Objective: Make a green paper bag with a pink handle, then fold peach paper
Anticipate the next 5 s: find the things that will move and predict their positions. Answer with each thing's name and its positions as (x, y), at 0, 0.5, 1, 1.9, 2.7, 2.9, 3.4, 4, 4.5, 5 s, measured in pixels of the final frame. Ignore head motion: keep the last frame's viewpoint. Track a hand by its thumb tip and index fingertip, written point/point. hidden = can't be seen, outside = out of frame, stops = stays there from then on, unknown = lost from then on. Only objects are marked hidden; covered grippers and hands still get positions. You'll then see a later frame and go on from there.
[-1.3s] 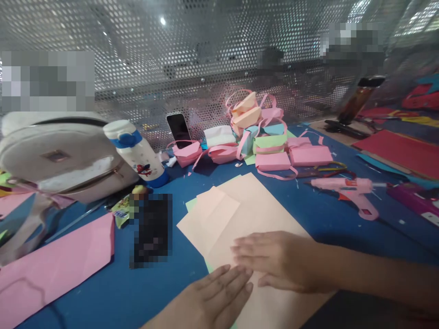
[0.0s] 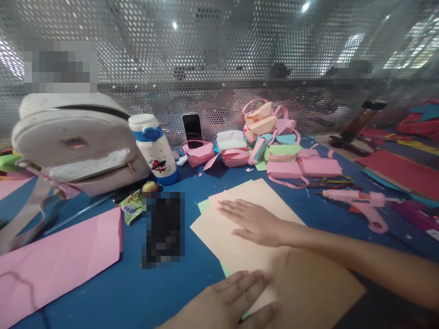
creased peach paper sheet: (241, 254) (245, 241) (244, 266) (279, 273) (278, 271) (278, 272) (273, 266) (264, 256) (266, 257) (259, 255)
left hand: outside/(277, 304) (218, 226)/(218, 204) (230, 233)/(223, 216) (249, 236)/(232, 252) (243, 239)/(241, 246) (243, 240)/(242, 244) (235, 236)/(235, 231) (223, 219)/(219, 220) (224, 222)/(220, 221) (229, 230)/(236, 231)
right hand: (230, 234)/(216, 210) (256, 200)/(244, 185) (249, 226)/(237, 204) (256, 229)/(245, 223) (251, 231)/(242, 226) (251, 231)/(241, 226) (241, 222)/(241, 228) (232, 214)/(233, 220) (232, 214)/(232, 219) (230, 220)/(232, 222)

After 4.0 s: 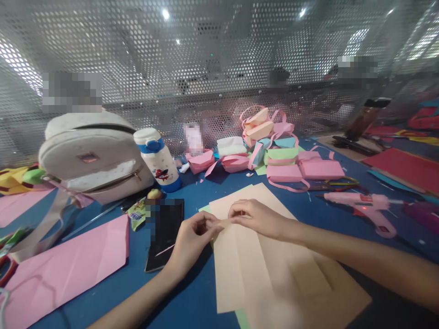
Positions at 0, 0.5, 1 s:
left hand: (222, 225)/(219, 226) (222, 227)/(219, 227) (227, 236)/(235, 236)

